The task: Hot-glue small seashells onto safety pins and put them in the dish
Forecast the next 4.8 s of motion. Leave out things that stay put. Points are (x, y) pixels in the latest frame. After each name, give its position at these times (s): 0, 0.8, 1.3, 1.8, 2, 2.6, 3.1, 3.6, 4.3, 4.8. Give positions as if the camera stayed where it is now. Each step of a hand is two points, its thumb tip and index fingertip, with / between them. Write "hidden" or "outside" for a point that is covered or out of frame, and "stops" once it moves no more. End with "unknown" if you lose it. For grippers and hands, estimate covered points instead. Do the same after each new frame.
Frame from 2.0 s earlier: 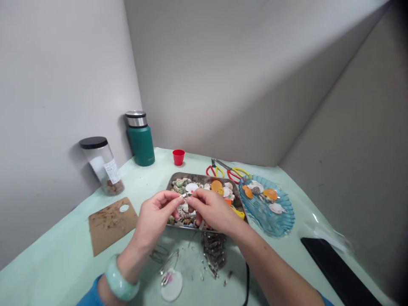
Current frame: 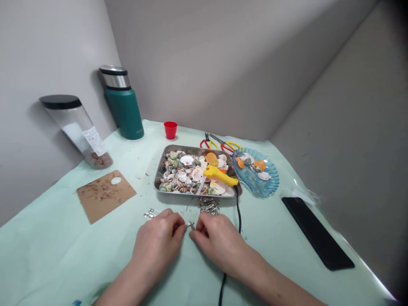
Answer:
slender brown spiral shell: hidden hidden hidden (188, 232) (189, 233) (189, 232) (192, 241) stops
left hand: (180, 224)/(182, 229) (169, 216)/(171, 222) (183, 250)/(184, 242) (191, 252)/(194, 241) (192, 250)/(194, 240) (195, 252)/(194, 237) (195, 251)/(191, 231) (193, 247)/(192, 231) (181, 231)/(185, 222) (177, 232)/(183, 233)
right hand: (197, 231)/(200, 235) (181, 177)/(182, 178) (195, 251)/(183, 245) (213, 234)/(205, 229) (213, 233)/(205, 227) (206, 231)/(199, 229) (202, 233)/(199, 233) (200, 235)/(198, 234) (207, 225)/(199, 225) (209, 226)/(202, 227)

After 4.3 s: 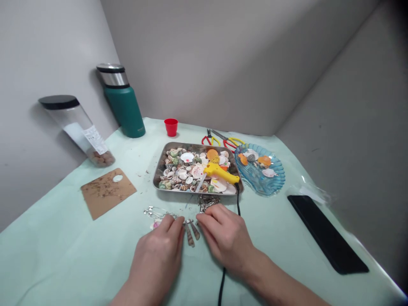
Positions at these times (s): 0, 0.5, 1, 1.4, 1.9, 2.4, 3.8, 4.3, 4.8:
silver safety pin: (189, 221) (189, 222) (190, 222) (191, 221) (191, 199) (199, 149) (195, 161) (195, 164) (194, 165)
slender brown spiral shell: (195, 231) (195, 231) (195, 231) (198, 231) (199, 210) (207, 162) (202, 169) hidden hidden
slender brown spiral shell: (190, 237) (190, 237) (190, 237) (190, 237) (192, 215) (202, 167) (197, 170) (195, 171) hidden
left hand: (179, 229)/(184, 220) (176, 230)/(182, 231) (180, 230)/(183, 226) (182, 233)/(186, 228) (178, 215)/(184, 208) (188, 159)/(195, 155) (192, 167)/(196, 162) (191, 166)/(193, 166) (191, 167)/(195, 167)
right hand: (205, 223)/(198, 223) (207, 224)/(200, 225) (204, 227)/(196, 222) (205, 223)/(196, 220) (214, 204)/(202, 202) (223, 148)/(213, 152) (206, 155)/(200, 163) (203, 160)/(195, 164) (201, 164)/(193, 162)

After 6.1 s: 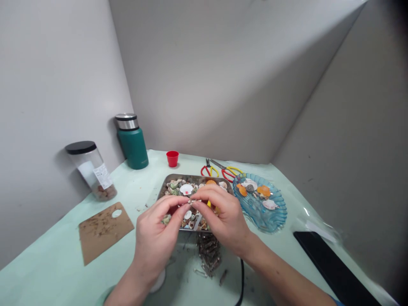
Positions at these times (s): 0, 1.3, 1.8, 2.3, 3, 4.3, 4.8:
silver safety pin: (192, 201) (190, 200) (187, 197) (183, 196) (180, 194) (178, 193) (175, 193)
slender brown spiral shell: hidden (197, 206) (191, 204) (189, 201) (187, 200) (184, 198) hidden
slender brown spiral shell: hidden (192, 208) (188, 207) (186, 205) (183, 204) (179, 207) hidden
yellow hot glue gun: (210, 204) (210, 204) (210, 204) (210, 204) (210, 204) (210, 204) (214, 195)
left hand: (187, 206)/(189, 204) (187, 205)/(187, 197) (182, 201)/(181, 196) (179, 199)/(178, 194) (178, 195)/(178, 192) (178, 194)/(176, 191) (175, 196)/(174, 191)
right hand: (197, 204)/(191, 202) (201, 199)/(195, 203) (195, 203)/(198, 193) (188, 215)/(194, 202) (190, 215)/(193, 188) (198, 210)/(199, 191) (221, 201)/(219, 190)

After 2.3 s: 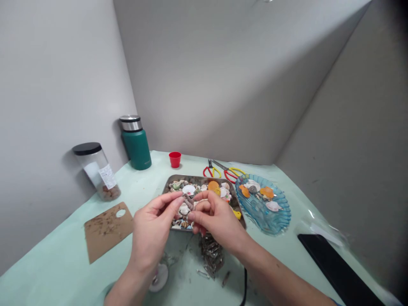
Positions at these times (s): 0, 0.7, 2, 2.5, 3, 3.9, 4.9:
silver safety pin: (186, 196) (183, 194) (180, 193) stops
slender brown spiral shell: (188, 205) (185, 205) (182, 207) hidden hidden (180, 201) (181, 201)
yellow hot glue gun: (236, 213) (236, 213) (236, 213) (216, 195) (240, 171) (213, 196) (213, 196)
right hand: (190, 215)/(196, 203) (192, 215)/(195, 188) (200, 210)/(201, 191) (223, 202)/(222, 191) (229, 184)/(220, 185) (211, 214)/(211, 218) (210, 215)/(210, 218)

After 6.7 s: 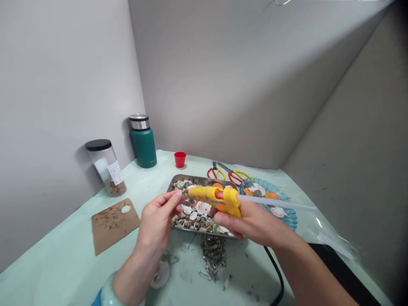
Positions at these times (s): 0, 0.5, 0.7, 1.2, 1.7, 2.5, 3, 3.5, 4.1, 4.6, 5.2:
slender brown spiral shell: hidden hidden hidden hidden hidden hidden (196, 205) (188, 198) (190, 198) (192, 200) (195, 202)
yellow hot glue gun: (219, 198) (220, 199) (220, 199) (218, 200) (218, 200) (215, 206) (221, 213) stops
right hand: (215, 217)/(217, 221) (216, 217)/(218, 221) (215, 218)/(216, 221) (213, 219)/(214, 221) (214, 218)/(214, 219) (221, 217)/(227, 209) (191, 214)/(192, 217) (191, 218)/(191, 227) (189, 217)/(184, 219) (192, 212)/(189, 218) (192, 210)/(189, 217)

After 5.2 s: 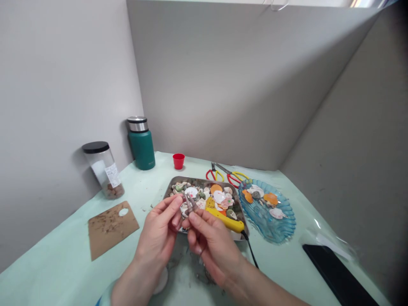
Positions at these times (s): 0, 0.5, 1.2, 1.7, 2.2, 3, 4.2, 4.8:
silver safety pin: (185, 196) (187, 197) (187, 197) (189, 201) (186, 200) (196, 204) stops
slender brown spiral shell: (193, 204) (194, 205) (194, 206) (195, 206) (192, 205) (203, 213) hidden hidden
slender brown spiral shell: (189, 207) (190, 207) (190, 206) (190, 209) (187, 211) (198, 213) stops
left hand: (182, 198)/(183, 198) (183, 200)/(184, 200) (184, 200)/(185, 196) (188, 202)/(186, 201) (184, 202)/(181, 198) (194, 208)/(192, 203) (197, 206)/(198, 208) (195, 205)/(196, 208)
right hand: (191, 213)/(188, 219) (193, 213)/(189, 220) (192, 214)/(188, 217) (191, 214)/(189, 218) (187, 218)/(186, 213) (207, 205)/(199, 208) stops

